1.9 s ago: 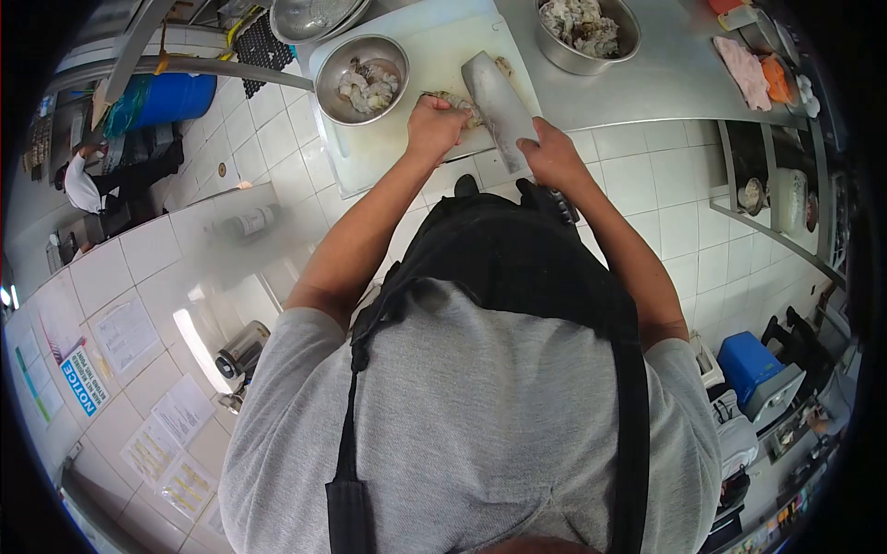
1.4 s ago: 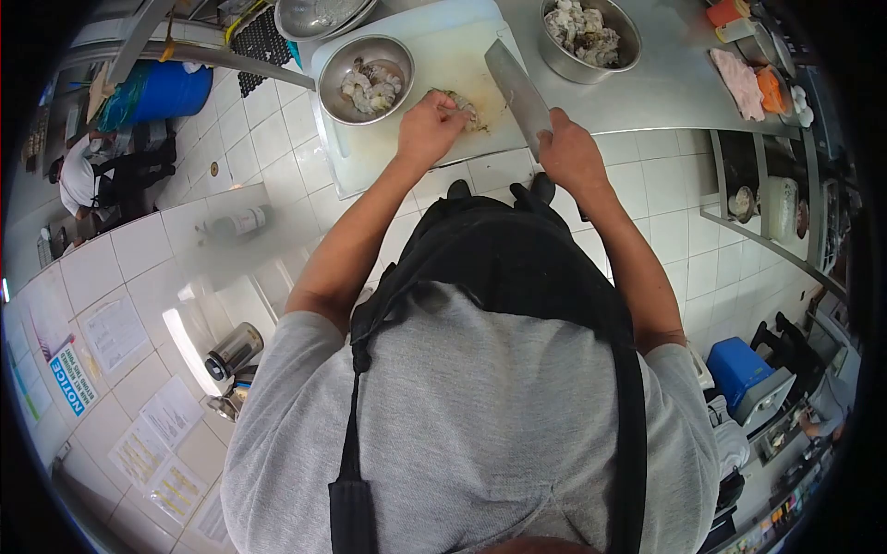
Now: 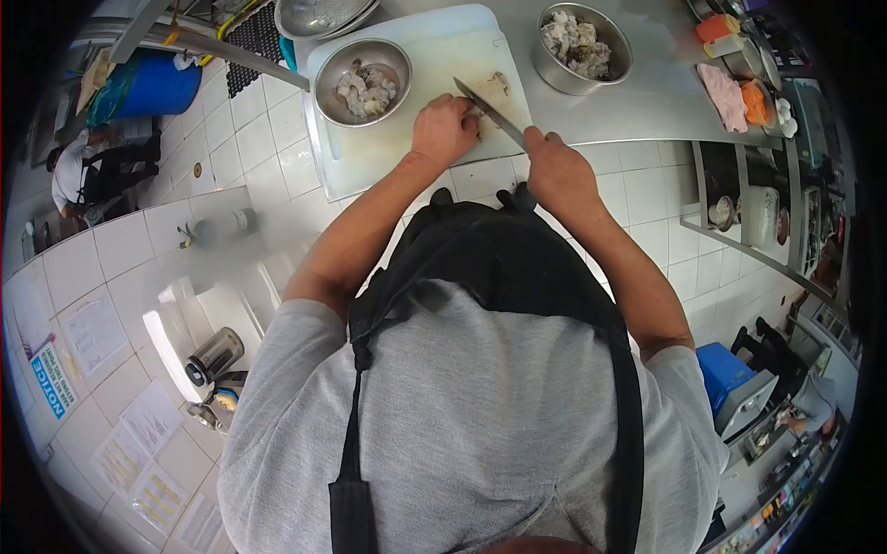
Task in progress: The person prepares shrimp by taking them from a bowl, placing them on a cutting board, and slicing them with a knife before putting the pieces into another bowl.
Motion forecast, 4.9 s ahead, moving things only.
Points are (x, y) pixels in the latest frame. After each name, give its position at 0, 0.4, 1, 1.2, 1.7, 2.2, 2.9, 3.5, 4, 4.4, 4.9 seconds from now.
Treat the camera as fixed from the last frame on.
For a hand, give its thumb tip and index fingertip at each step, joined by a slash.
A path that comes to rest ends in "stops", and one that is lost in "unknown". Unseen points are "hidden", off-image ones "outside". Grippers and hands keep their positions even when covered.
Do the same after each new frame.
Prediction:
steel cleaver: (495, 116) (488, 115) (483, 116) (483, 110) (477, 111) (482, 123) (467, 116) (474, 128) (469, 140) (500, 88) (518, 106)
raw shrimp: (474, 115) (470, 116) (467, 122) (469, 121) (469, 120) (469, 125) (461, 126) (451, 132) (445, 136) (468, 120) (570, 21)
left hand: (470, 118)/(470, 106) (466, 118)/(462, 110) (460, 125)/(459, 116) (465, 124)/(462, 118) (468, 123)/(464, 117) (465, 126)/(460, 119) (459, 131)/(452, 125) (450, 137)/(446, 130) (443, 142)/(436, 137) (461, 133)/(454, 124) (572, 51)/(563, 5)
right hand: (541, 160)/(539, 148) (537, 158)/(534, 146) (534, 157)/(529, 144) (525, 147)/(531, 139) (524, 153)/(521, 139) (532, 168)/(529, 154) (516, 154)/(512, 142) (520, 164)/(520, 153) (510, 176)/(513, 163) (525, 133)/(531, 121) (536, 136)/(539, 123)

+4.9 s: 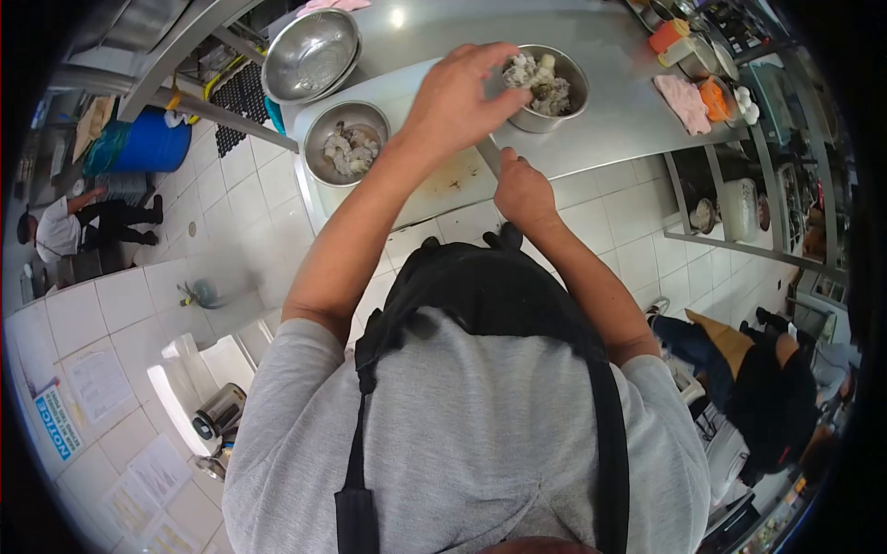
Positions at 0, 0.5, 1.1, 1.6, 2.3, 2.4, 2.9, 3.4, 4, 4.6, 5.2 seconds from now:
steel cleaver: (489, 152) (480, 139) (475, 139) (473, 141) (490, 152) (496, 166) (500, 184) (491, 193) (485, 193) (460, 169) (490, 175)
raw shrimp: hidden hidden (370, 145) (369, 145) (444, 166) (443, 162) (437, 169) stops
left hand: (525, 98)/(514, 57) (343, 120)/(333, 112) (357, 162)/(361, 148) (363, 143)/(358, 131) (442, 175)/(435, 151) (443, 170)/(431, 156) (444, 181)/(428, 169) (441, 173)/(428, 158) (440, 173)/(423, 158) (442, 176)/(428, 162) (441, 177)/(423, 172)
right hand: (509, 178)/(510, 165) (507, 176)/(512, 163) (507, 180)/(509, 166) (502, 182)/(504, 168) (514, 183)/(522, 169) (517, 195)/(524, 180) (520, 212)/(518, 204) (512, 215)/(508, 204) (505, 215)/(502, 206) (474, 193)/(478, 188) (507, 204)/(511, 195)

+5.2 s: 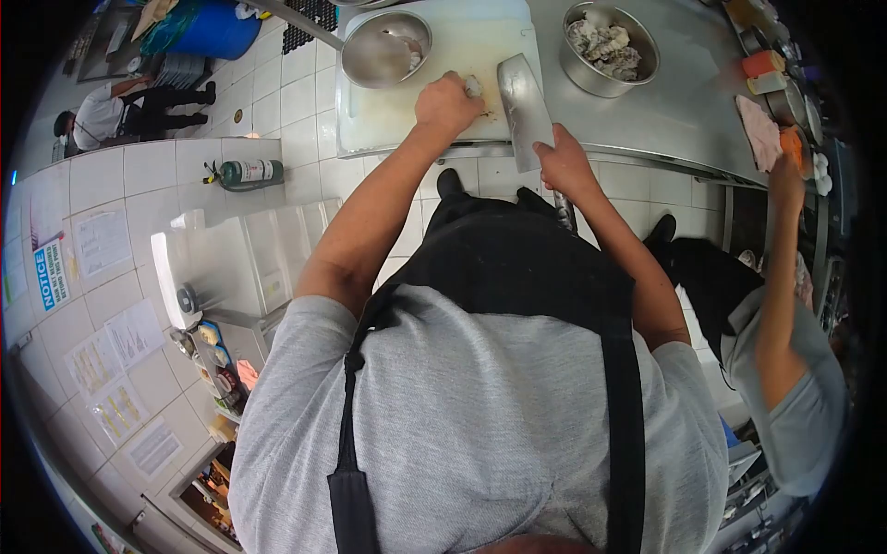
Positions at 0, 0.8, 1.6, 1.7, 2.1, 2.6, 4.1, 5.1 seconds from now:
steel cleaver: (525, 112) (527, 115) (528, 117) (533, 116) (516, 125) (517, 120) (492, 106) (539, 107)
raw shrimp: hidden (378, 46) (473, 86) (472, 88) (474, 88) (472, 90) (468, 103) (518, 52)
left hand: (475, 101)/(458, 93) (368, 51)/(367, 36) (475, 101)/(464, 84) (470, 109)/(465, 86) (468, 99)/(466, 85) (471, 103)/(467, 88) (465, 106)/(461, 92) (521, 65)/(514, 51)
right hand: (534, 145)/(543, 141) (538, 149)/(548, 141) (540, 149)/(545, 149) (546, 148)/(551, 149) (531, 154)/(534, 153) (533, 152)/(535, 149) (502, 131)/(509, 132) (545, 136)/(560, 129)

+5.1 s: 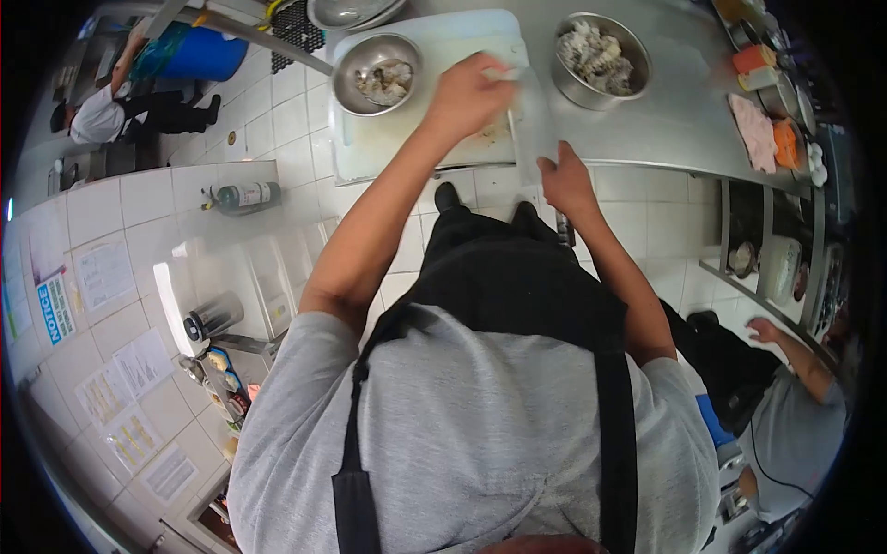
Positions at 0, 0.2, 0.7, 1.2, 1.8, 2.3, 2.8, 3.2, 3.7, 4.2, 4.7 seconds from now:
steel cleaver: (534, 127) (533, 125) (532, 125) (535, 125) (534, 126) (535, 126) (531, 125) (530, 124) (530, 125) (527, 126) (522, 142)
raw shrimp: hidden hidden hidden (408, 78) (412, 81) (408, 79) (418, 74) (413, 71) (411, 77) (473, 99) (478, 109)
left hand: (514, 92)/(506, 75) (517, 40)/outside (389, 92)/(379, 77) (397, 80)/(391, 73) (404, 91)/(407, 83) (404, 86)/(391, 76) (410, 81)/(406, 74) (412, 76)/(403, 72) (409, 86)/(402, 77) (479, 104)/(464, 94) (474, 122)/(469, 109)
right hand: (541, 158)/(555, 149) (542, 159)/(554, 151) (541, 161)/(557, 155) (541, 161)/(560, 154) (541, 162)/(559, 155) (541, 161)/(561, 152) (541, 159)/(557, 154) (541, 159)/(558, 153) (540, 160)/(556, 155) (538, 158)/(554, 151) (538, 176)/(544, 176)

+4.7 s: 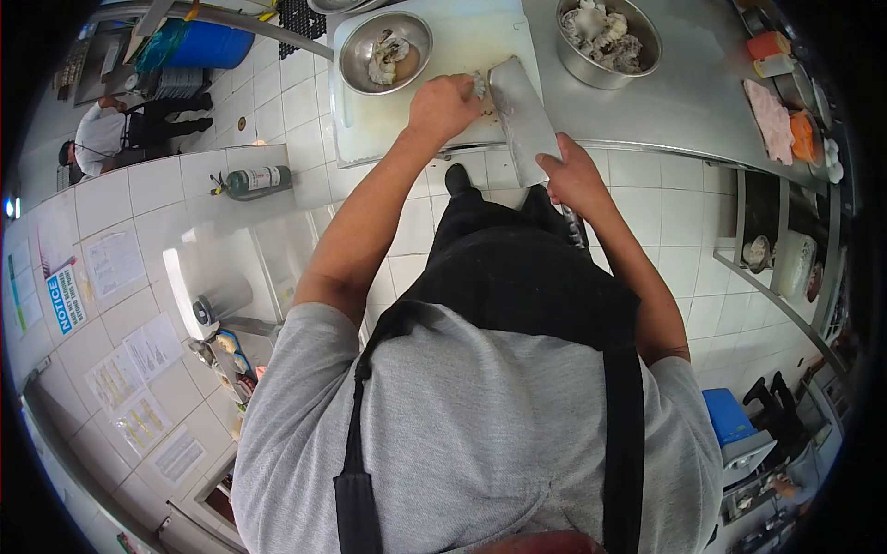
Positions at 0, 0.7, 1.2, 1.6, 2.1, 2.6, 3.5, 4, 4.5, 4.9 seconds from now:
steel cleaver: (524, 120) (517, 125) (508, 115) (502, 110) (500, 101) (515, 118) (537, 119) (538, 119) (533, 94) (530, 100)
raw shrimp: (478, 87) (479, 90) (478, 91) (474, 95) (473, 93) (476, 98) (504, 78) (570, 13) hidden hidden
left hand: (474, 101)/(469, 88) (477, 104)/(472, 84) (478, 102)/(472, 80) (478, 106)/(469, 88) (478, 107)/(462, 92) (475, 101)/(460, 93) (492, 85)/(487, 72) (550, 22)/(540, 17) (456, 108)/(452, 104) (387, 47)/(383, 42)
right hand: (540, 156)/(547, 156) (533, 159)/(540, 157) (520, 148)/(532, 144) (511, 140)/(523, 139) (509, 137)/(524, 133) (530, 151)/(544, 145) (552, 157)/(569, 149) (553, 155)/(569, 148) (549, 142)/(560, 138) (556, 142)/(568, 126)

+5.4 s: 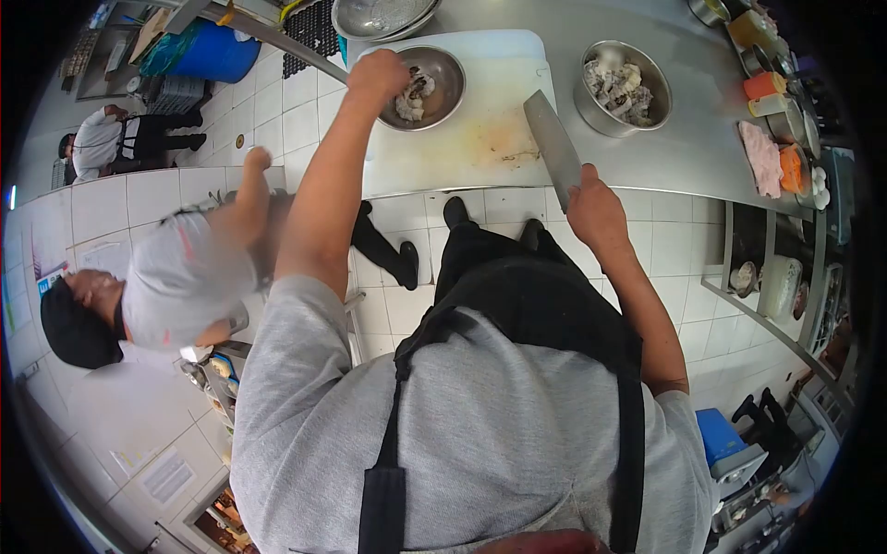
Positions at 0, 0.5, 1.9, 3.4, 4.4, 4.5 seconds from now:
steel cleaver: (554, 148) (553, 148) (561, 168) (546, 165) stops
raw shrimp: hidden (415, 88) (516, 134) (507, 115) (502, 122) (503, 121)
left hand: (399, 70)/(393, 72) (410, 98)/(397, 85) (499, 134)/(496, 121) (502, 133)/(500, 120) (498, 140)/(496, 121) (498, 141)/(495, 121)
right hand: (573, 190)/(586, 180) (573, 189)/(587, 180) (575, 203)/(581, 201) (561, 198)/(563, 194) (552, 192)/(556, 189) (552, 199)/(556, 194)

